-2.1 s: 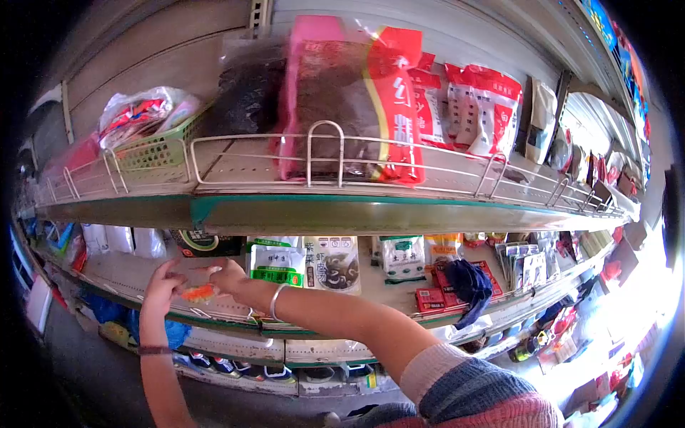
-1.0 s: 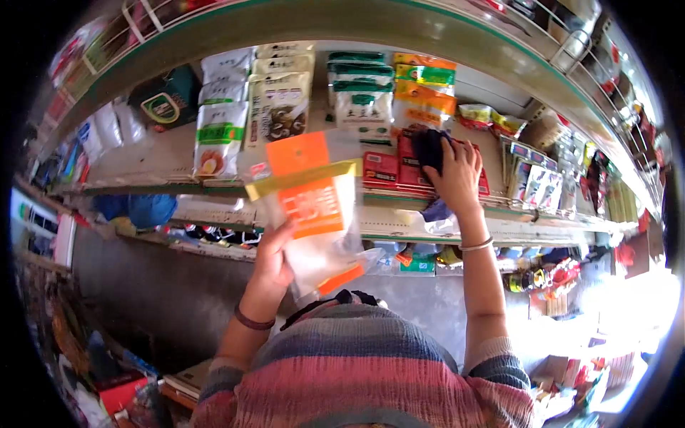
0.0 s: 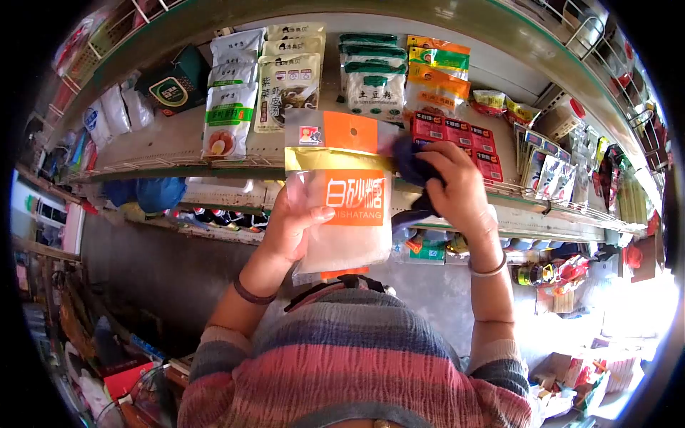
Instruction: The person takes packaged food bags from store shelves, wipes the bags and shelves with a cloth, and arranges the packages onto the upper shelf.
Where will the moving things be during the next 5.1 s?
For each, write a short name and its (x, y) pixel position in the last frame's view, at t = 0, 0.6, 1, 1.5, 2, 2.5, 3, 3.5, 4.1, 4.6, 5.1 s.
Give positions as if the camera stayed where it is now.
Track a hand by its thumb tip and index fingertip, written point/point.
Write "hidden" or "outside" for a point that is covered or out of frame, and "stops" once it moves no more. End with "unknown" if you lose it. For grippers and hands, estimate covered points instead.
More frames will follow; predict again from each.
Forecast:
white sugar bag with orange label: (342, 200) (331, 148) (294, 144) (319, 160) (291, 143) (299, 133) (270, 118) (271, 120) (252, 120) (277, 125) (351, 192)
dark blue cloth: (415, 171) (314, 225) (433, 221) (404, 172) (497, 132) (407, 169) (377, 190) (339, 206) (341, 175) (352, 218) (415, 122)
left hand: (328, 211)/(322, 163) (267, 139)/(320, 116) (218, 137)/(255, 105) (242, 152)/(291, 123) (282, 203)/(294, 165) (289, 191)/(299, 156) (256, 157)/(293, 132) (252, 154)/(287, 130) (248, 150)/(270, 123) (242, 153)/(273, 132) (316, 211)/(334, 209)
right hand: (437, 178)/(427, 157) (343, 265)/(321, 233) (448, 225)/(449, 180) (377, 181)/(396, 149) (521, 118)/(497, 96) (392, 183)/(400, 156) (389, 197)/(394, 149) (366, 214)/(344, 198) (361, 183)/(344, 158) (354, 210)/(338, 196) (418, 133)/(392, 116)

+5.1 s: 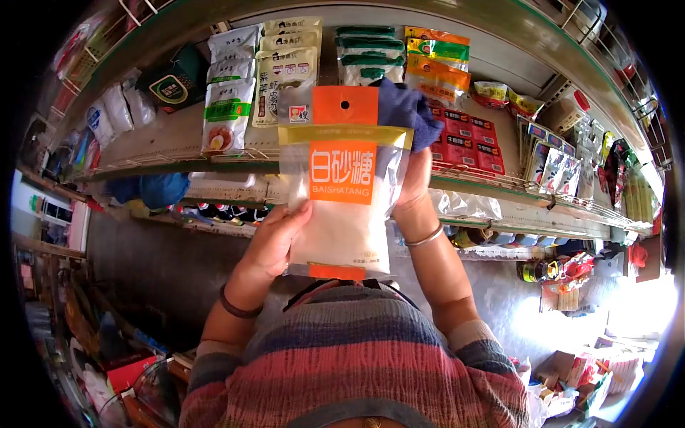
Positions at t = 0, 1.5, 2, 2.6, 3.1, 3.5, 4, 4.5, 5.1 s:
dark blue cloth: (409, 112) (464, 143) stops
red and white sugar bag: hidden hidden outside outside outside outside outside hidden (281, 167)

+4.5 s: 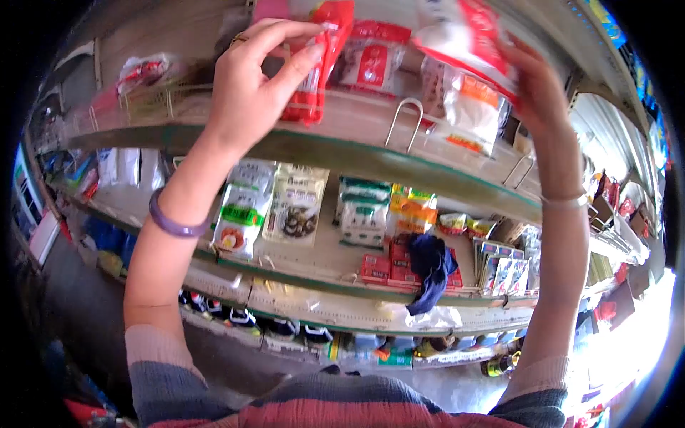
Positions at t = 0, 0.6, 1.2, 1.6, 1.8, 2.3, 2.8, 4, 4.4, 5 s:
dark blue cloth: (430, 267) (430, 267) (430, 267) (430, 267) (430, 267) (430, 267) (430, 267) (430, 267) (430, 262) (369, 271)
red and white sugar bag: (467, 45) (283, 277) (192, 231) (180, 227) stops
red and white sugar bag: (374, 57) (374, 57) (374, 57) (374, 57) (374, 57) (375, 57) (379, 41) (357, 285) (345, 294) (376, 326)
left hand: (313, 48)/(317, 31) (254, 293)/(264, 290) (166, 237)/(166, 231) (176, 212)/(169, 196) (212, 170)/(209, 146) (305, 53)/(313, 45) (382, 67)/(378, 62) (359, 313)/(354, 292) (337, 304)/(338, 290) (371, 320)/(372, 287)
right hand: (503, 43)/(489, 31) (296, 282)/(301, 247) (205, 262)/(201, 248) (269, 185)/(257, 177) (353, 33)/(350, 28) (376, 71)/(375, 70) (393, 95)/(378, 75) (413, 299)/(408, 278) (448, 245)/(450, 235) (391, 303)/(394, 277)

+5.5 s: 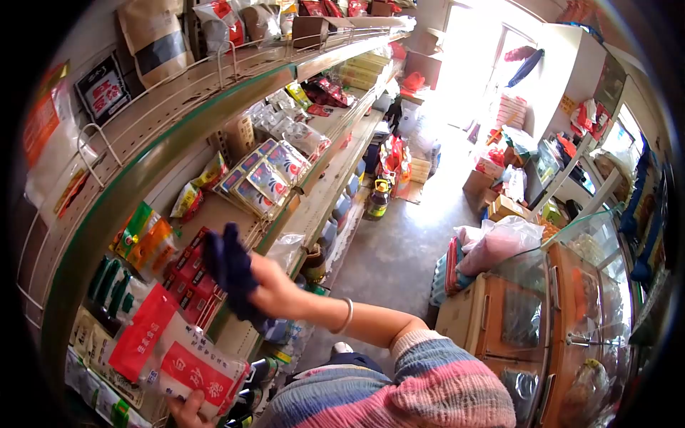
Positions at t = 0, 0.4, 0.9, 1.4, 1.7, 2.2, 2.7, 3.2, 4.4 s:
dark blue cloth: (231, 272) (194, 361) (245, 293) (180, 324) (219, 296) (253, 283) (232, 316) (271, 369) (227, 343)
red and white sugar bag: (180, 358) (237, 375) (218, 356) (232, 378) (219, 367) (189, 371) (197, 370) (167, 369) (152, 374)
left hand: (206, 394)/(179, 363) (230, 370)/(201, 337) (231, 393)/(200, 355) (235, 393)/(218, 364) (238, 404)/(195, 363) (214, 404)/(183, 376) (217, 407)/(189, 377) (174, 398)/(155, 377) (138, 403)/(134, 372)
right hand: (235, 300)/(224, 281) (201, 369)/(176, 351) (222, 259)/(225, 258) (192, 365)/(171, 354) (209, 259)/(205, 252) (254, 259)/(244, 245) (231, 311)/(214, 286) (282, 359)/(246, 353) (231, 335)/(209, 321)

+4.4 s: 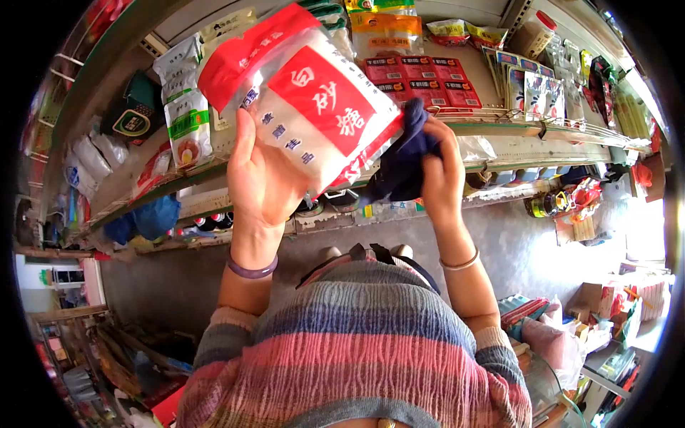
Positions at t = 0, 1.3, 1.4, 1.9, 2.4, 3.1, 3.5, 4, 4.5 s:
dark blue cloth: (405, 158) (429, 170) (447, 168) (492, 135) (483, 149) (352, 212) (453, 140) (479, 129) hidden
red and white sugar bag: (305, 102) (336, 114) (346, 116) (400, 150) (378, 145) (361, 139) (368, 175) (313, 164) (247, 186)
left hand: (242, 113)/(283, 82) (282, 144)/(330, 110) (291, 153)/(341, 115) (330, 167)/(364, 147) (322, 161)/(363, 145) (305, 135)/(344, 125) (330, 136)/(346, 127) (283, 147)/(308, 140) (219, 185)/(239, 171)
right hand: (427, 158)/(424, 125) (421, 159)/(427, 142) (443, 155)/(446, 135) (475, 139)/(466, 110) (492, 150)/(480, 112) (369, 229)/(369, 196) (441, 122)/(427, 108) (481, 123)/(468, 101) unknown

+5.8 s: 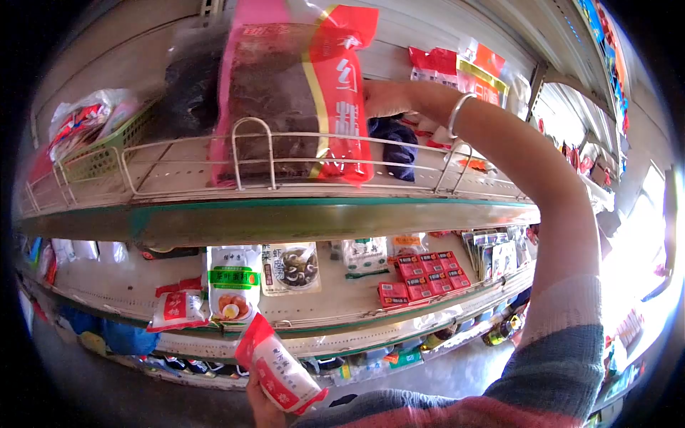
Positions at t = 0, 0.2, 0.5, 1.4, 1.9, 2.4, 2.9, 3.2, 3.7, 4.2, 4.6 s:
dark blue cloth: (394, 143) (409, 149) (409, 152) (521, 307) (484, 273) stops
red and white sugar bag: (278, 367) (283, 364) (288, 367) (287, 364) (329, 363) (359, 348) (352, 351) (332, 350) (322, 356) (304, 361) (316, 359)
left hand: (253, 364)/(265, 355) (257, 363)/(270, 353) (262, 364)/(276, 356) (258, 360)/(274, 350) (300, 362)/(311, 349) (317, 358)/(329, 339) (316, 367)/(322, 344) (300, 373)/(304, 346) (294, 400)/(297, 351) (281, 402)/(278, 357) (286, 391)/(285, 355)
right hand: (355, 125)/(342, 114) (389, 137)/(373, 118) (387, 141)/(357, 128) (528, 299)/(515, 284) (484, 268)/(486, 245) (417, 337)/(397, 339) (399, 316)/(384, 319) (388, 348)/(383, 342) (377, 331)/(375, 331) (355, 340)/(358, 344) (363, 349)/(371, 349)

